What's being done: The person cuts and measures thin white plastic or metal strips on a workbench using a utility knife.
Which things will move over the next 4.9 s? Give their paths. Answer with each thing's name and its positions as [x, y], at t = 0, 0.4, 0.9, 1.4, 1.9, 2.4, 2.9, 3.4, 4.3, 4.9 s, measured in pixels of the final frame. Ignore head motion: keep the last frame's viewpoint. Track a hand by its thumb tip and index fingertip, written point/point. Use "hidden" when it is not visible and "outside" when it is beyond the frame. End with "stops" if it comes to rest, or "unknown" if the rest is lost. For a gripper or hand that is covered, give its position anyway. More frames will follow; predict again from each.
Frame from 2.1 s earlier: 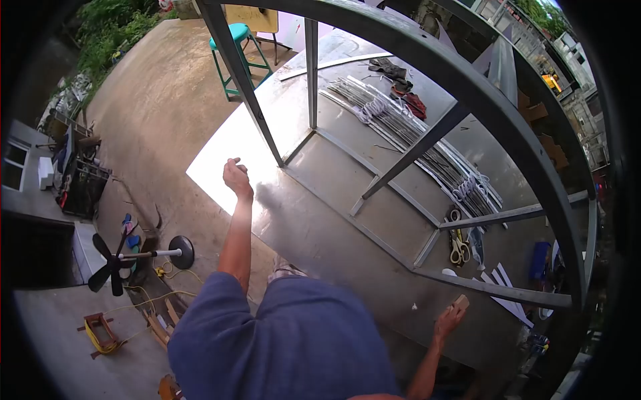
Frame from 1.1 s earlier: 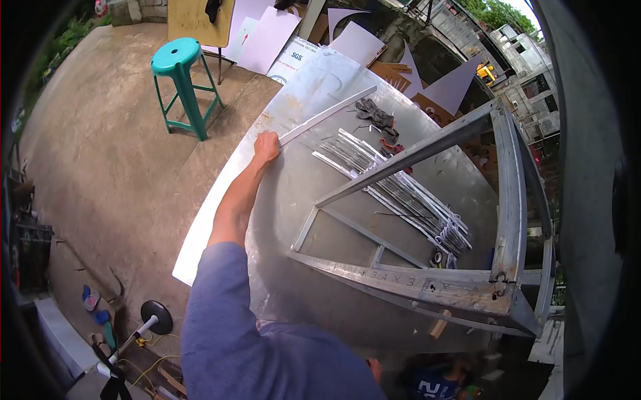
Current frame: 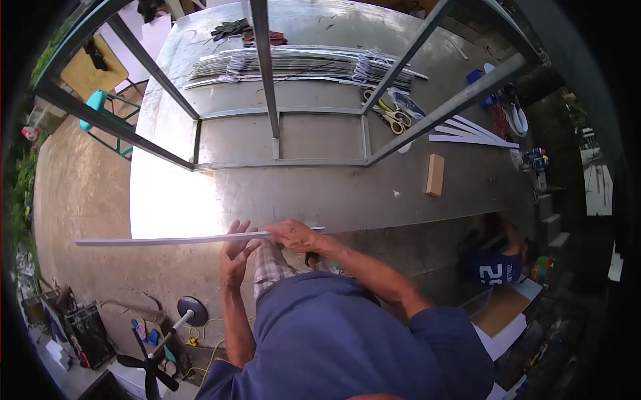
long white plastic strip: [200, 239] [298, 229] [311, 222] [317, 220] [325, 216] [329, 216] [326, 215] [319, 216] [315, 218] [319, 199]
long white plastic strip: [476, 126] [476, 126] [476, 126] [476, 126] [476, 126] [476, 126] [474, 132] [473, 139] [457, 134] [457, 134]
left hand: [246, 254]/[238, 221] [277, 209]/[290, 206] [278, 201]/[285, 201] [273, 200]/[282, 201] [279, 197]/[286, 199] [277, 200]/[285, 203] [276, 200]/[284, 202] [274, 204]/[282, 206] [273, 201]/[280, 203] [298, 186]/[312, 180]
right hand: [269, 237]/[270, 236] [378, 237]/[377, 231] [451, 163]/[450, 156] [449, 146]/[447, 141] [455, 143]/[454, 140] [456, 132]/[455, 123] [458, 125]/[453, 115] [454, 137]/[452, 128] [452, 117]/[448, 105] [428, 180]/[425, 177]

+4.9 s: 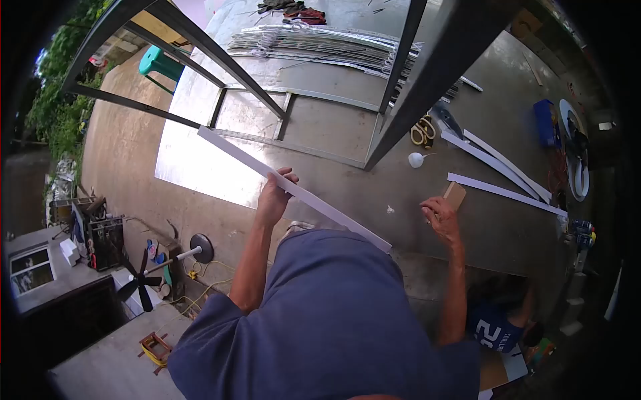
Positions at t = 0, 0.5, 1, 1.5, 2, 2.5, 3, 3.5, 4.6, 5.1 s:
long white plastic strip: [293, 189] [320, 185] [325, 199] [312, 188] [307, 187] [305, 190] [305, 192] [306, 186] stops
left hand: [267, 172]/[289, 169] [320, 199]/[336, 206] [300, 156]/[308, 145] [307, 148]/[311, 133] [322, 141]/[321, 118] [322, 137]/[321, 118] [321, 138]/[320, 115] [321, 139]/[321, 119] [320, 139]/[321, 123] [319, 138]/[320, 125]
right hand: [424, 209]/[424, 205] [334, 229]/[336, 221] [325, 212]/[322, 212] [311, 199]/[309, 201] [307, 198]/[308, 195] [305, 196]/[306, 194] [306, 196]/[306, 194] [318, 156]/[320, 159] [317, 154]/[320, 159] [322, 156]/[324, 160]

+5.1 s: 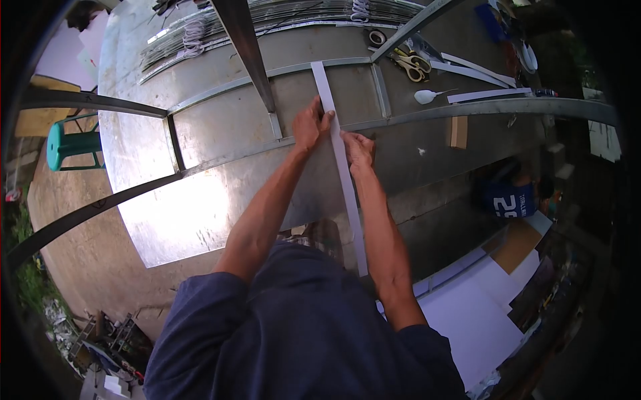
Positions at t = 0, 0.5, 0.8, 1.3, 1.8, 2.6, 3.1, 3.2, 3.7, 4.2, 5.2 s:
long white plastic strip: [343, 165] [342, 163] [343, 166] [343, 168] [343, 169] [342, 165] [344, 168] [344, 169] [390, 193] [405, 177] [415, 176]
right hand: [340, 131]/[343, 135] [339, 131]/[344, 134] [340, 132]/[343, 134] [340, 134]/[339, 134] [339, 133]/[338, 133] [340, 132]/[337, 134] [349, 136]/[341, 140] [342, 143]/[338, 146] [378, 188]/[373, 183] [431, 144]/[428, 140] [457, 133]/[454, 128]

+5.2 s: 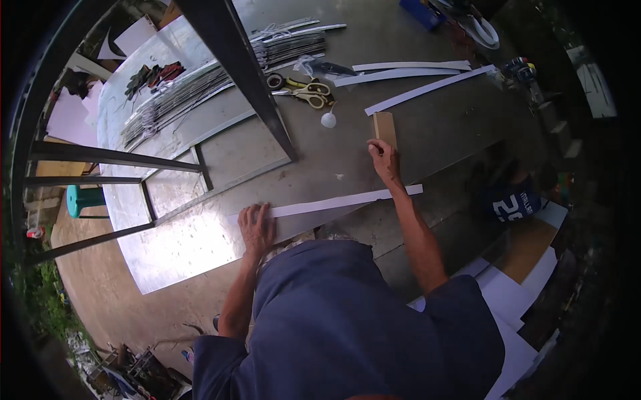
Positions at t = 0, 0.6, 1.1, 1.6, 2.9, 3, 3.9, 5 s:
long white plastic strip: [329, 203] [338, 201] [372, 186] [398, 166] [393, 168] [393, 168] [385, 170] [372, 177]
left hand: [273, 221]/[266, 204] [274, 219]/[270, 205] [314, 212]/[311, 198] [342, 191]/[340, 177] [339, 191]/[336, 177] [339, 190]/[337, 177] [340, 194]/[334, 182] [334, 199]/[322, 179]
right hand: [372, 145]/[370, 142] [423, 185]/[422, 181] [478, 131]/[479, 116] [480, 117]/[477, 100] [464, 107]/[468, 100] [461, 105]/[463, 98] [431, 177]/[417, 178] [394, 217]/[395, 209]

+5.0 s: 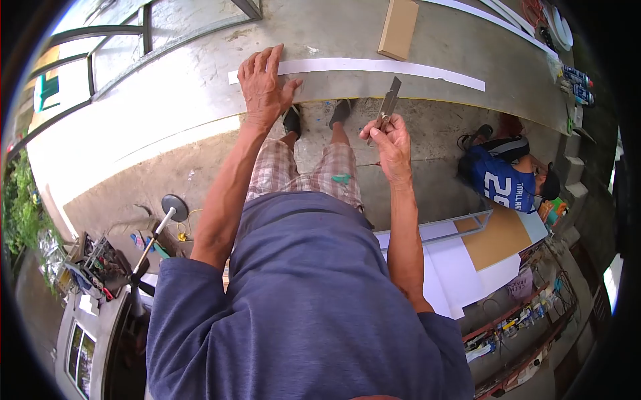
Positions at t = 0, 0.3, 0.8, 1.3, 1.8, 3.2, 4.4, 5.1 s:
long white plastic strip: [361, 64] [356, 65] [345, 70] [353, 80] [362, 92] [357, 103] [241, 79] [219, 91]
left hand: [296, 77]/[283, 46] [266, 83]/[262, 63] [252, 102]/[245, 81] [245, 113]/[234, 92] [248, 122]/[237, 101] [258, 81]/[277, 81] [209, 27]/[219, 35] [196, 29]/[204, 39]
right hand: [373, 129]/[380, 119] [371, 99]/[376, 95] [382, 79]/[390, 82] [405, 90]/[411, 95] [420, 100]/[425, 100] [365, 118]/[359, 114] [281, 138]/[287, 136] [226, 147]/[228, 144]

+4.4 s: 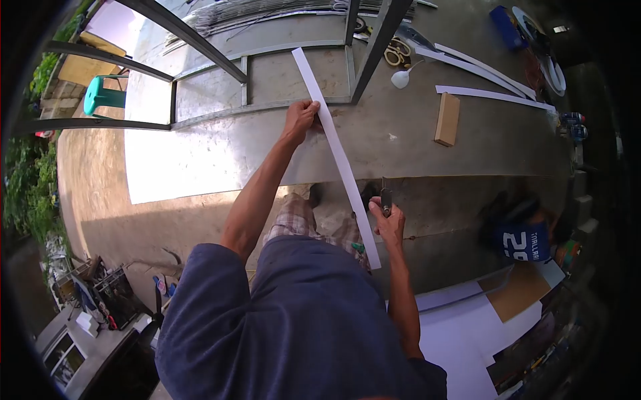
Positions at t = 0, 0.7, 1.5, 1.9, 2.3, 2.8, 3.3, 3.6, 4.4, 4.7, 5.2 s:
long white plastic strip: [339, 152] [318, 158] [300, 144] [299, 141] [299, 140] [301, 139] [301, 139] [301, 138] [317, 147] [352, 153] [359, 144]
left hand: [318, 101]/[323, 109] [308, 99]/[309, 109] [294, 80]/[296, 82] [294, 80]/[296, 86] [294, 80]/[296, 85] [294, 80]/[296, 85] [294, 80]/[295, 85] [294, 80]/[296, 85] [287, 114]/[289, 122] [296, 162]/[304, 140] [311, 151]/[318, 137]
right hand: [372, 203]/[374, 203] [331, 205]/[328, 203] [305, 197]/[310, 196] [305, 196]/[309, 196] [308, 194]/[312, 194] [319, 153]/[320, 156] [317, 125]/[320, 134] [318, 125]/[320, 134] [329, 157]/[335, 152] [366, 151]/[366, 137] [341, 161]/[343, 168]

